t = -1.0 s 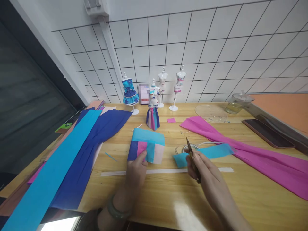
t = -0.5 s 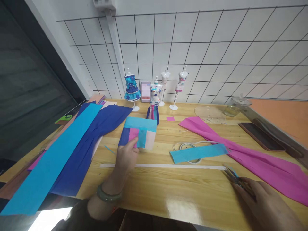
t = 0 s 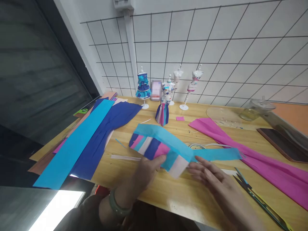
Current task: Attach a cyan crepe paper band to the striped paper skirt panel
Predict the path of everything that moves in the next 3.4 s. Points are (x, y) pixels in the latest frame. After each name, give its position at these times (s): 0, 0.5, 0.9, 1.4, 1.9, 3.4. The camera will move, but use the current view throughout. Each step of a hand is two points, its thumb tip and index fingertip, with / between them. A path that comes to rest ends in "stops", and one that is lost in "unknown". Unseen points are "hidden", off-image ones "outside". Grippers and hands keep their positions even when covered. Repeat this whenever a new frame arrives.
striped paper skirt panel with cyan band: (160, 155) (164, 167) (157, 159) (164, 163) (167, 159) (159, 134)
right hand: (202, 169)/(197, 159) (187, 179)/(182, 175) (174, 181)/(170, 179) (187, 145)/(181, 132) (184, 124)/(183, 118) (169, 142)/(159, 133)

